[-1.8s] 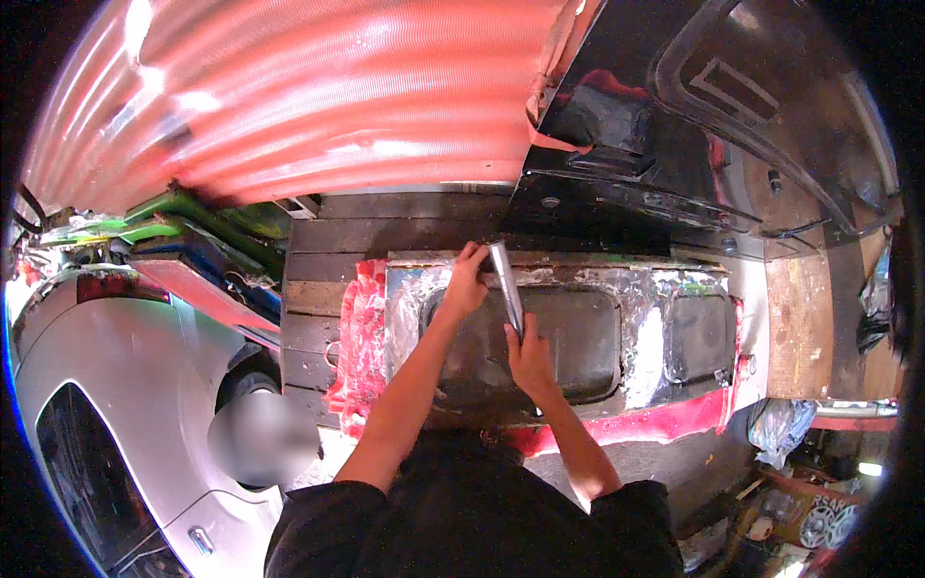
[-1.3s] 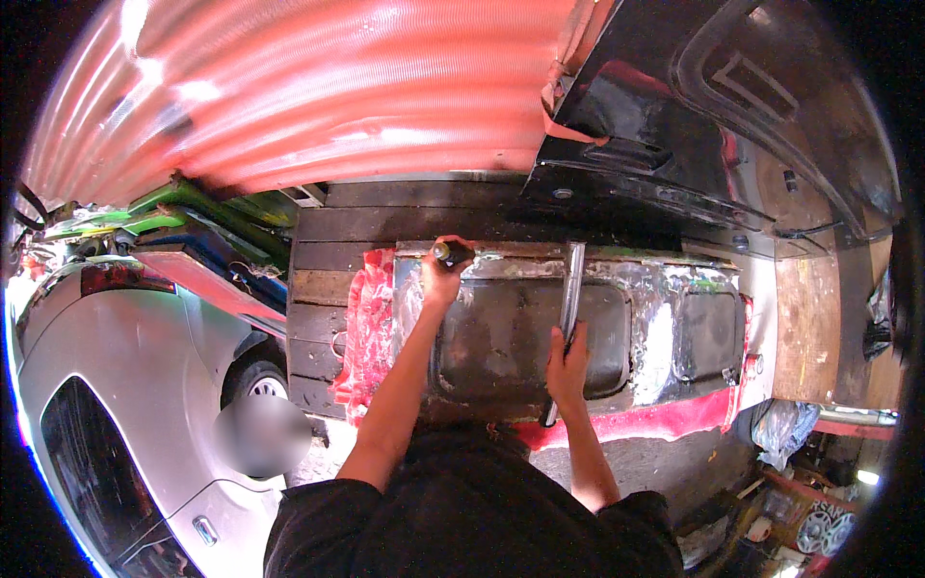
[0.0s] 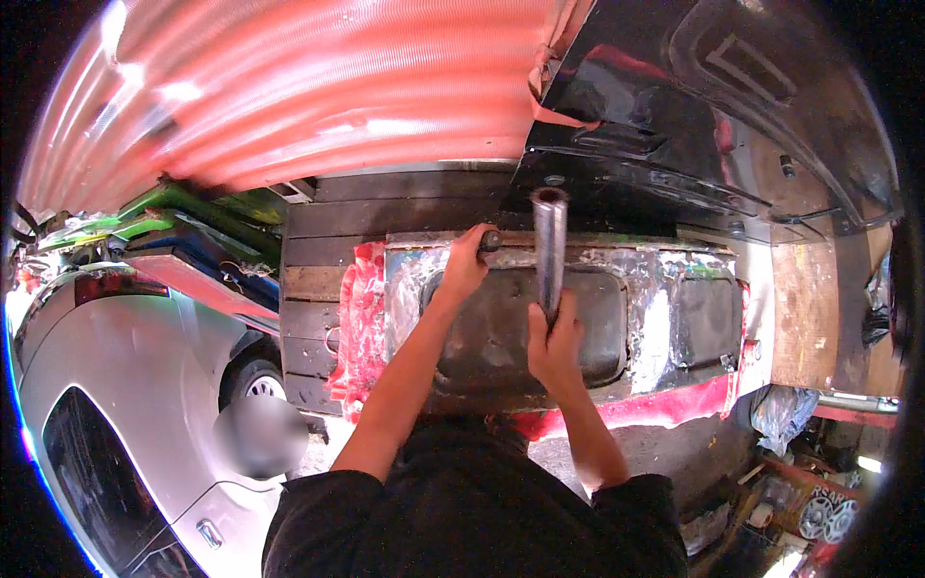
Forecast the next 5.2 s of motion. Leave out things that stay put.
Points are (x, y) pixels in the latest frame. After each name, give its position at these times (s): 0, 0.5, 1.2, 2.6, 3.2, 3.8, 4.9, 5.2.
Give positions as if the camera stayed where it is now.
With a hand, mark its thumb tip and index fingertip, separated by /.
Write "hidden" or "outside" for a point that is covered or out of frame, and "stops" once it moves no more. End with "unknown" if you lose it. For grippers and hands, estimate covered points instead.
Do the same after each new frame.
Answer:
silver metal pipe: (549, 286) (571, 278) (565, 292) (554, 289) (562, 321) (556, 338) (555, 300) (529, 311)
dark-handled chisel: (488, 243) (491, 239) (470, 217) (490, 242) (482, 279) (485, 292) (484, 281) (487, 270)
left hand: (484, 256)/(495, 232) (484, 251)/(497, 227) (481, 231)/(480, 213) (492, 249)/(500, 230) (487, 280)/(494, 265) (483, 302)/(496, 278) (489, 284)/(491, 264) (491, 275)/(493, 258)
right hand: (530, 306)/(546, 288) (540, 298)/(560, 277) (552, 302)/(564, 295) (542, 305)/(555, 298) (551, 336)/(565, 325) (550, 350)/(560, 343) (543, 313)/(554, 295) (527, 328)/(536, 309)

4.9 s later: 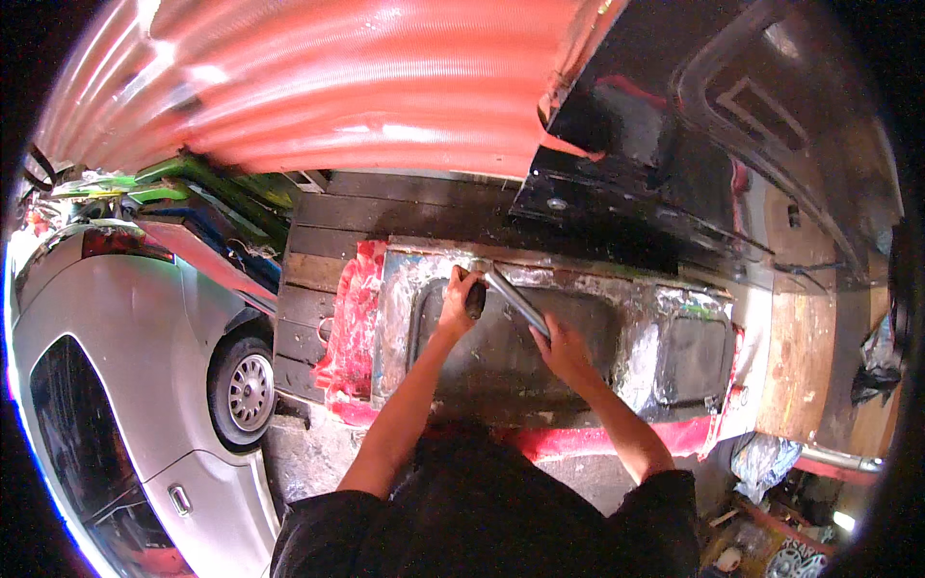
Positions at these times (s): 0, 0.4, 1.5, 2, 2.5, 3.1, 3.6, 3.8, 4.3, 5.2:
silver metal pipe: (542, 324) (515, 331) (518, 352) (521, 329) (497, 345) (511, 324) (504, 334) (494, 372) (512, 329) (506, 321)
left hand: (480, 299)/(484, 281) (484, 291)/(487, 275) (488, 294)/(485, 279) (490, 290)/(486, 277) stops
right hand: (528, 335)/(541, 319) (511, 347)/(522, 329) (510, 367)/(523, 352) (517, 346)/(528, 328) (499, 362)/(506, 339) (509, 349)/(516, 329) (503, 351)/(515, 333) (498, 370)/(502, 344) (506, 355)/(517, 336) (505, 340)/(519, 323)

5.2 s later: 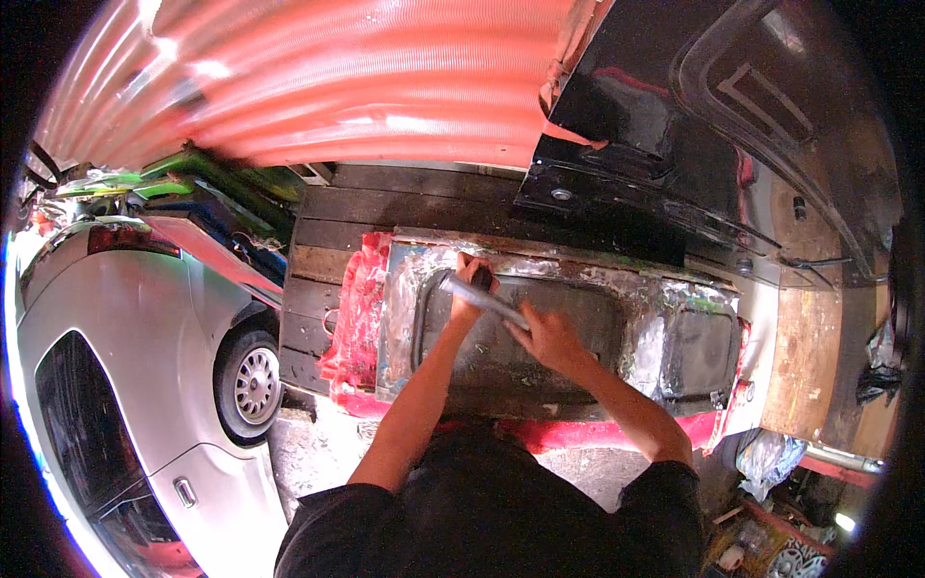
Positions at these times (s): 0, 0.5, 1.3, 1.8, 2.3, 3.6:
silver metal pipe: (510, 314) (492, 350) (494, 346) (534, 322) (566, 332) (512, 357)
dark-handled chisel: (481, 276) (480, 281) (481, 279) (490, 266) (458, 272) (490, 272)
right hand: (510, 333)/(524, 316) (494, 362)/(507, 343) (493, 364)/(508, 343) (532, 338)/(547, 317) (551, 344)/(566, 335) (508, 371)/(522, 352)

